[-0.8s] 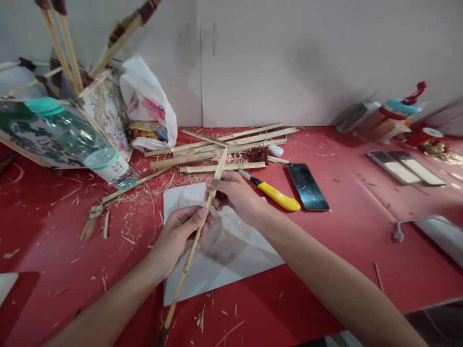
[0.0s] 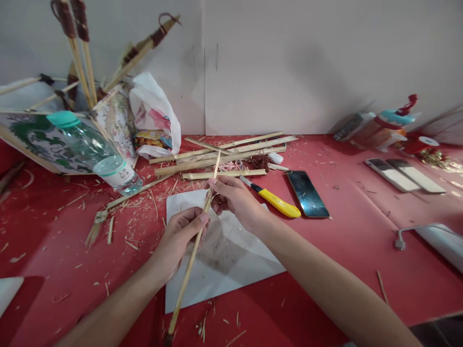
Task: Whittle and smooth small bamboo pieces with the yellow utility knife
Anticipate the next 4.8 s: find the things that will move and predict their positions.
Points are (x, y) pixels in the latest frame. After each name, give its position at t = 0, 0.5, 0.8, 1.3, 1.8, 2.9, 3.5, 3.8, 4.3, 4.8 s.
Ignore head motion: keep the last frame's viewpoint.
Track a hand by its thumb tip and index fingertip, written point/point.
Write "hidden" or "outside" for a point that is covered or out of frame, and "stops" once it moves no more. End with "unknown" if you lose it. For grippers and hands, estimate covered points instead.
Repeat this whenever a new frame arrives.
pointed bamboo sword with cord-wrapped handle: (195, 249) (199, 248) (200, 248) (193, 257) (207, 284) (196, 271) (188, 284) (184, 296) (187, 299) (189, 278)
tangled reddish-brown cord: (258, 162) (258, 162) (258, 162) (258, 162) (258, 162) (283, 144) (270, 170) (263, 210) (262, 202) (269, 188)
left hand: (208, 214)/(205, 224) (213, 221)/(207, 224) (207, 214)/(207, 226) (207, 212)/(197, 220) (220, 235)/(216, 239) (213, 225)/(220, 232) (210, 229)/(216, 232) (211, 229)/(217, 237) (176, 212)/(194, 209) (183, 196)/(196, 197)
right hand: (207, 179)/(210, 190) (213, 181)/(207, 187) (210, 183)/(207, 186) (193, 200)/(198, 202) (206, 213)/(215, 215) (284, 133)/(281, 131) (278, 164)/(273, 162) (287, 174)/(281, 174) (266, 183)/(268, 176) (304, 153)/(295, 142)

